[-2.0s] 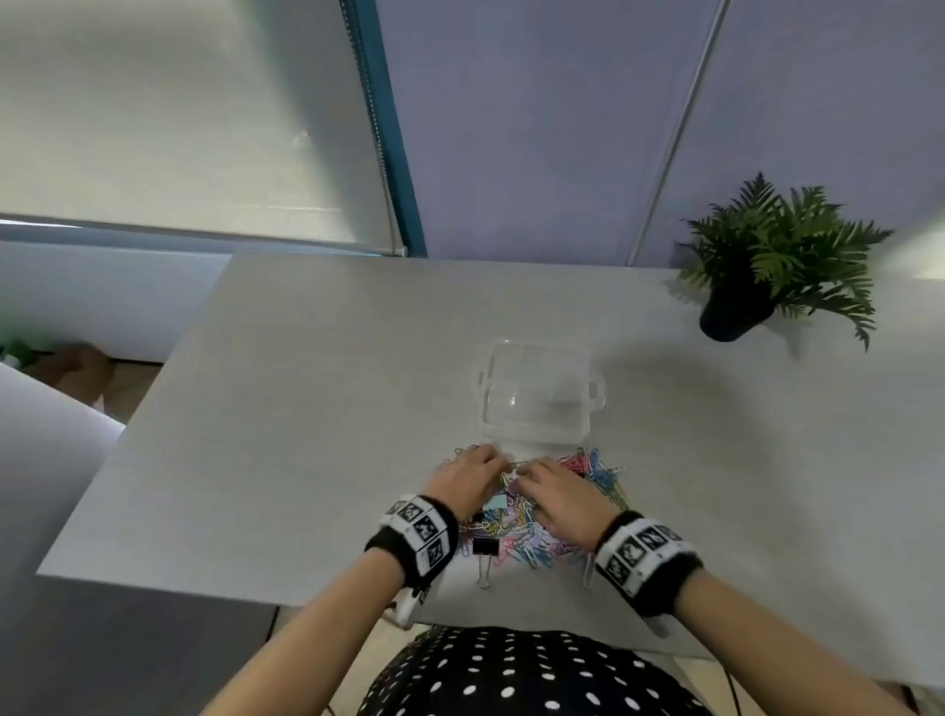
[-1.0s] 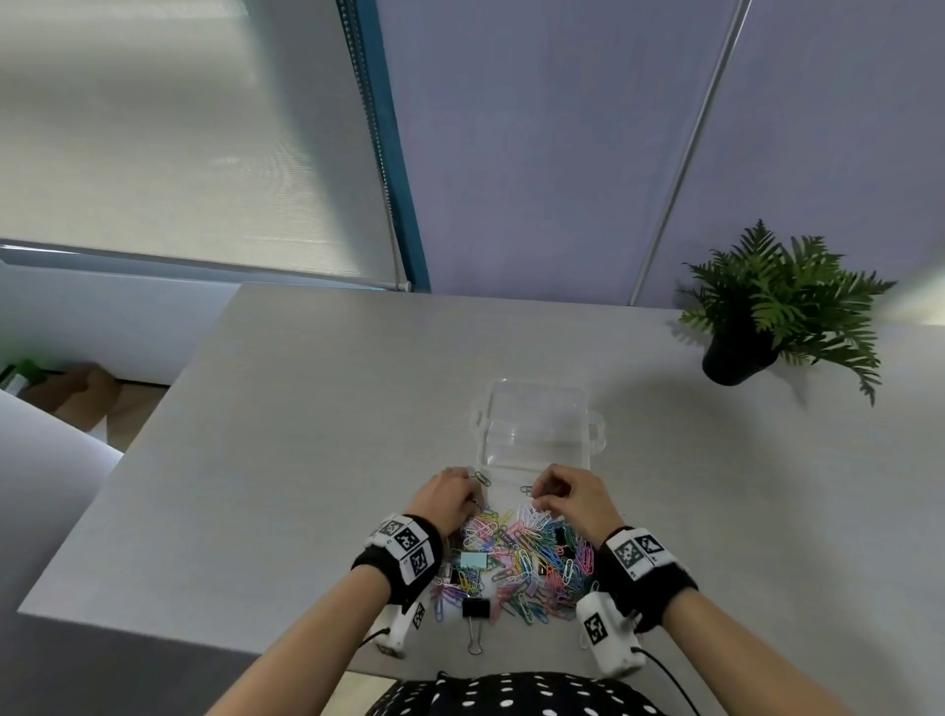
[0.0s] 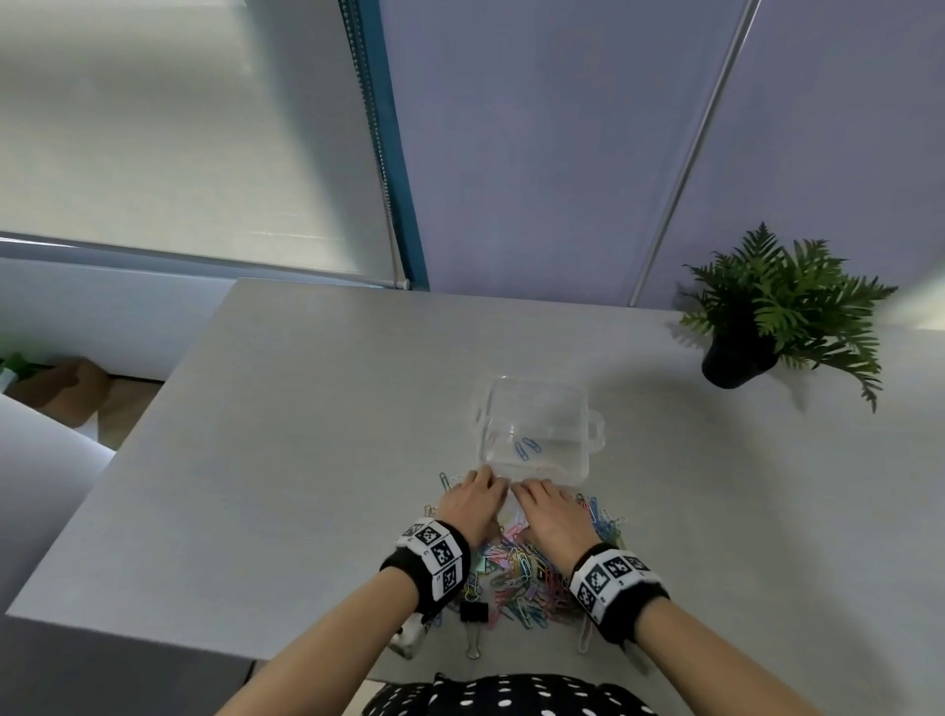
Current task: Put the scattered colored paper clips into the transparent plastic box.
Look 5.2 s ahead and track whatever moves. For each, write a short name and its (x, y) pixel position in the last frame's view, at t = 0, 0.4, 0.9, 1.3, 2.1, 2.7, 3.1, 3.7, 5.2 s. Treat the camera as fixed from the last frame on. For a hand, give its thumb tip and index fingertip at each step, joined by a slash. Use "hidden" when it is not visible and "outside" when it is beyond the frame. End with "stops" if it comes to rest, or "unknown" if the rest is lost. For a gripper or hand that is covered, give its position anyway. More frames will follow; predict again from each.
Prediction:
left hand: (490, 520)/(502, 481) (483, 511)/(493, 514) (501, 472)/(503, 466) (489, 437)/(505, 432) (444, 506)/(448, 497) (476, 506)/(477, 505) (466, 506)/(470, 494) (487, 431)/(506, 428) (477, 466)/(484, 462)
right hand: (520, 529)/(514, 480) (523, 517)/(517, 509) (539, 479)/(541, 469) (543, 457)/(537, 440) (498, 519)/(484, 503) (521, 522)/(509, 509) (516, 509)/(510, 505) (549, 451)/(537, 444) (539, 478)/(544, 472)

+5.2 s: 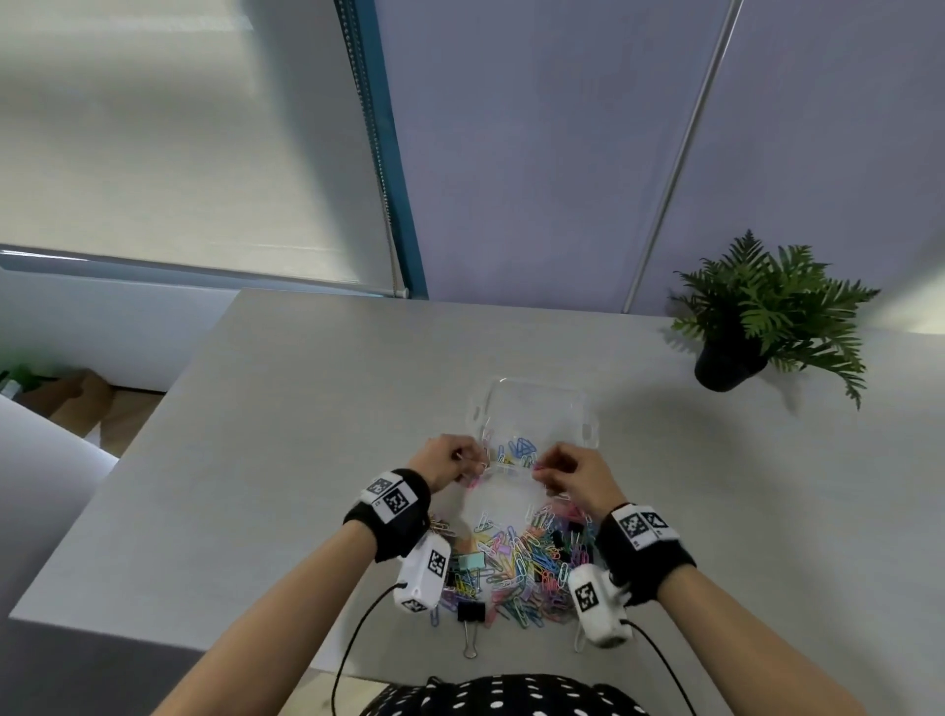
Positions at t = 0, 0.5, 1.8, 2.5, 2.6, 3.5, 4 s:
left hand: (474, 467)/(481, 463) (469, 449)/(487, 447) (448, 500)/(463, 504) (453, 452)/(477, 449) (419, 468)/(448, 468) (435, 523)/(437, 501) (429, 522)/(431, 507)
right hand: (535, 478)/(540, 472) (533, 455)/(523, 453) (522, 514)/(527, 512) (546, 439)/(551, 435) (540, 439)/(539, 435) (463, 534)/(453, 513) (466, 526)/(456, 515)

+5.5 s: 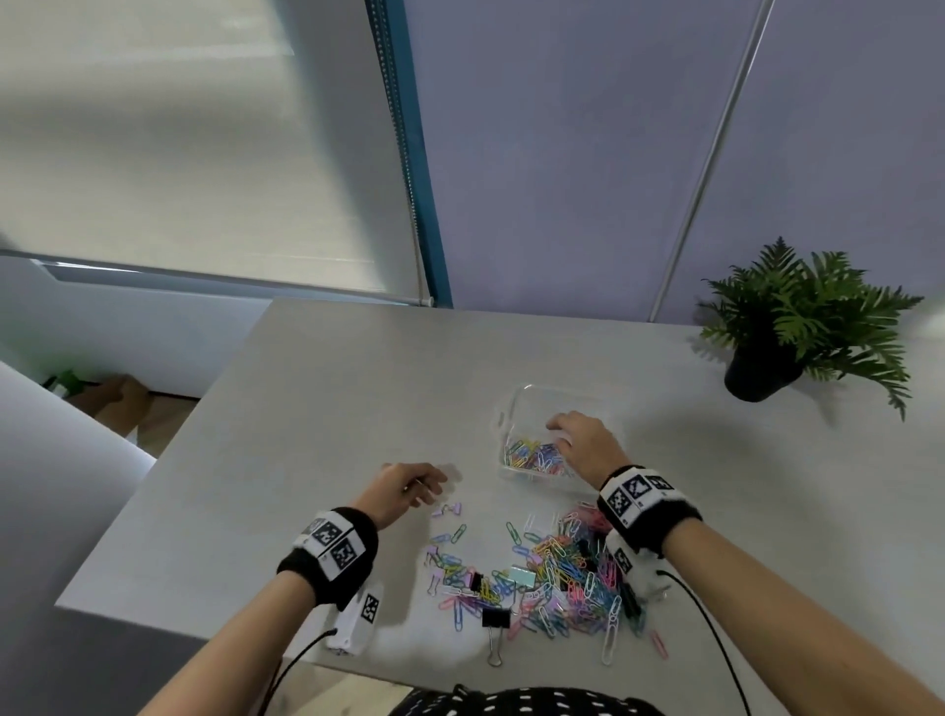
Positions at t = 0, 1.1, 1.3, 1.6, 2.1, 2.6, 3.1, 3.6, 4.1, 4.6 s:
left hand: (415, 481)/(440, 482) (442, 532)/(456, 531) (436, 511)/(441, 507) (471, 474)/(478, 471) (468, 455)/(496, 448) (429, 552)/(444, 547) (445, 544)/(450, 516) (448, 535)/(449, 519) (483, 448)/(490, 457) (449, 505)/(465, 517)
right hand: (561, 439)/(551, 430) (500, 556)/(485, 532) (507, 548)/(494, 542) (505, 546)/(505, 542) (561, 446)/(563, 439) (488, 570)/(453, 522) (492, 581)/(485, 564) (489, 558)/(494, 548) (571, 459)/(565, 456) (520, 564)/(499, 567)

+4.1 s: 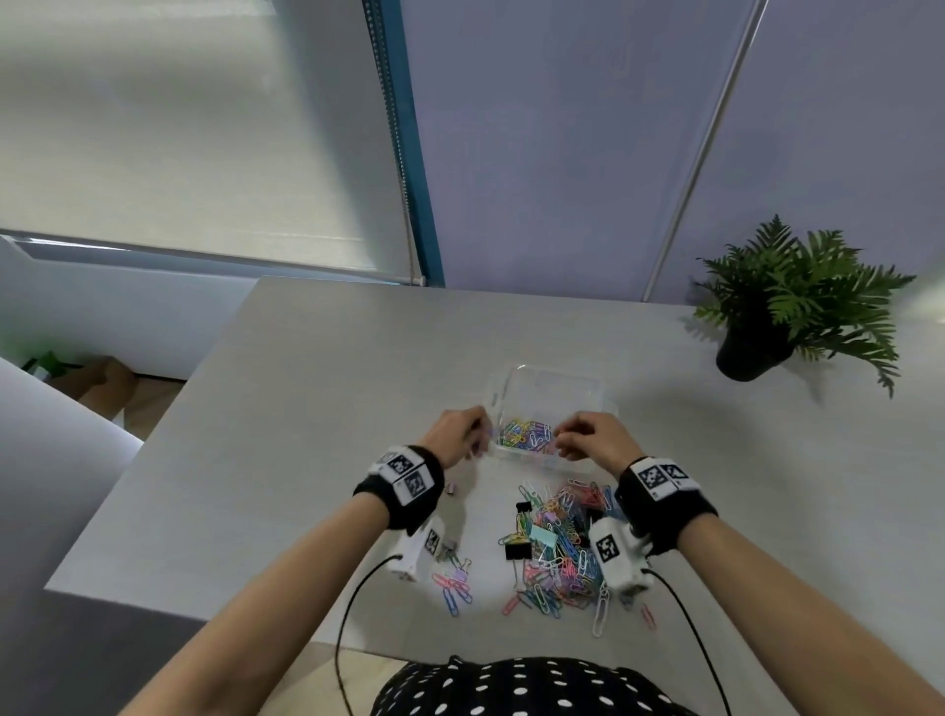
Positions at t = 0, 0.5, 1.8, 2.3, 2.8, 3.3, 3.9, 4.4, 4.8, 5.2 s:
left hand: (476, 428)/(483, 437) (443, 485)/(459, 496) (436, 568)/(448, 557) (440, 581)/(444, 576) (444, 571)/(450, 571) (444, 616)/(459, 598) (407, 516)/(415, 505) (409, 513)/(413, 514) (456, 465)/(464, 463) (534, 427)/(537, 416)
right hand: (564, 439)/(558, 435) (514, 542)/(493, 545) (493, 534)/(488, 512) (464, 565)/(457, 547) (483, 536)/(473, 528) (539, 419)/(539, 412) (451, 582)/(445, 547) (472, 550)/(469, 540) (496, 515)/(496, 513) (557, 431)/(552, 425)

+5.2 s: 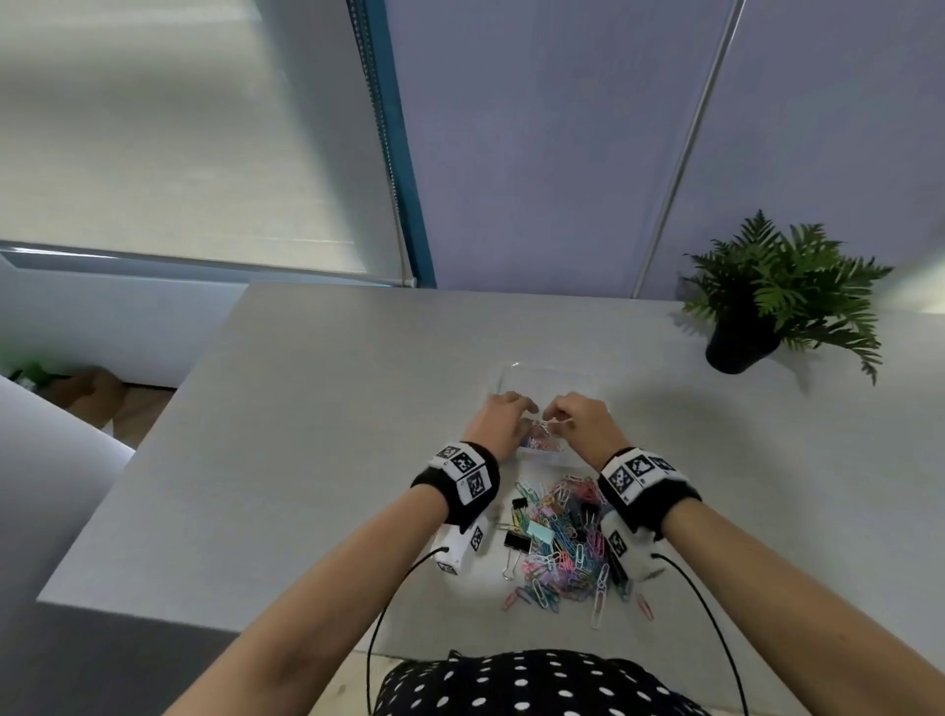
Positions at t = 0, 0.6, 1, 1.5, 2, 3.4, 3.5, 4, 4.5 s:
large black binder clip: (517, 543) (460, 564) hidden hidden hidden hidden hidden hidden hidden
left hand: (528, 424)/(531, 413) (487, 536)/(481, 521) (516, 564)/(530, 543) (495, 478)/(511, 478) (512, 422)/(527, 420) (511, 516)/(523, 508) (516, 517)/(524, 514) (546, 516)/(551, 500) (533, 514)/(537, 497)
right hand: (551, 426)/(546, 421) (555, 541)/(546, 510) (568, 515)/(568, 509) (569, 469)/(568, 462) (560, 428)/(551, 425) (573, 484)/(577, 482) (575, 471)/(577, 468) (568, 432)/(562, 424) (553, 491)/(564, 476)

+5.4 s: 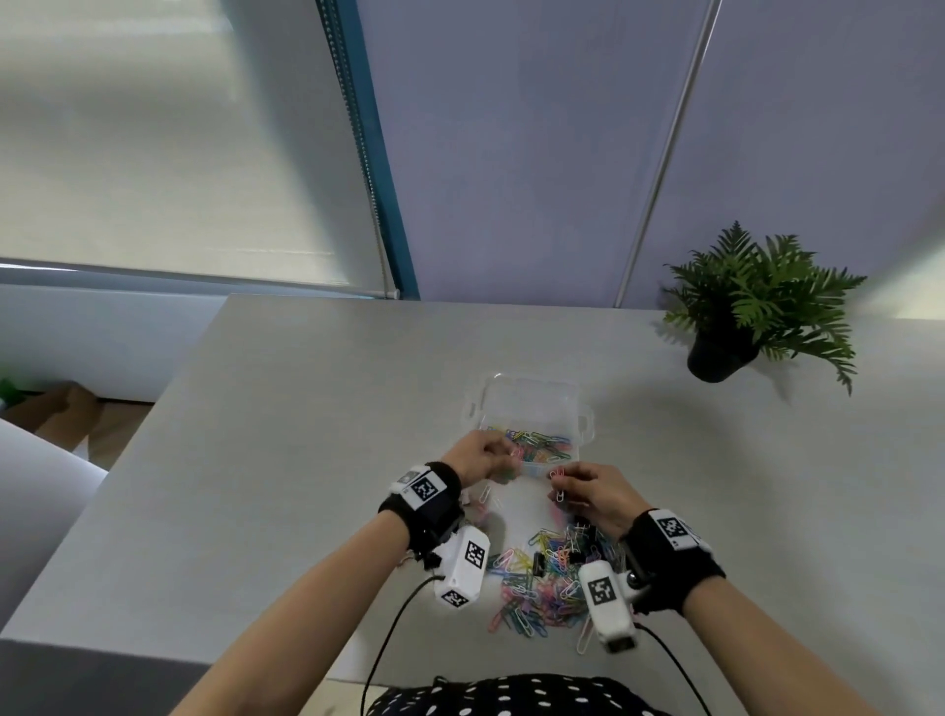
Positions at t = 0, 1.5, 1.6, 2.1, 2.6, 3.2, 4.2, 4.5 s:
mint green binder clip: (471, 555) (471, 555) (471, 555) (471, 555) (471, 555) (471, 555) (496, 520) (531, 499)
left hand: (515, 463)/(515, 458) (470, 486)/(474, 477) (464, 490)/(466, 478) (453, 514)/(444, 512) (468, 479)/(465, 479) (485, 430)/(498, 424) (441, 504)/(457, 493) (463, 499)/(456, 475)
right hand: (555, 482)/(550, 476) (475, 510)/(482, 489) (462, 521)/(475, 487) (499, 520)/(486, 501) (504, 511)/(498, 501) (553, 435)/(544, 433) (491, 530)/(484, 509) (526, 501)/(521, 489)

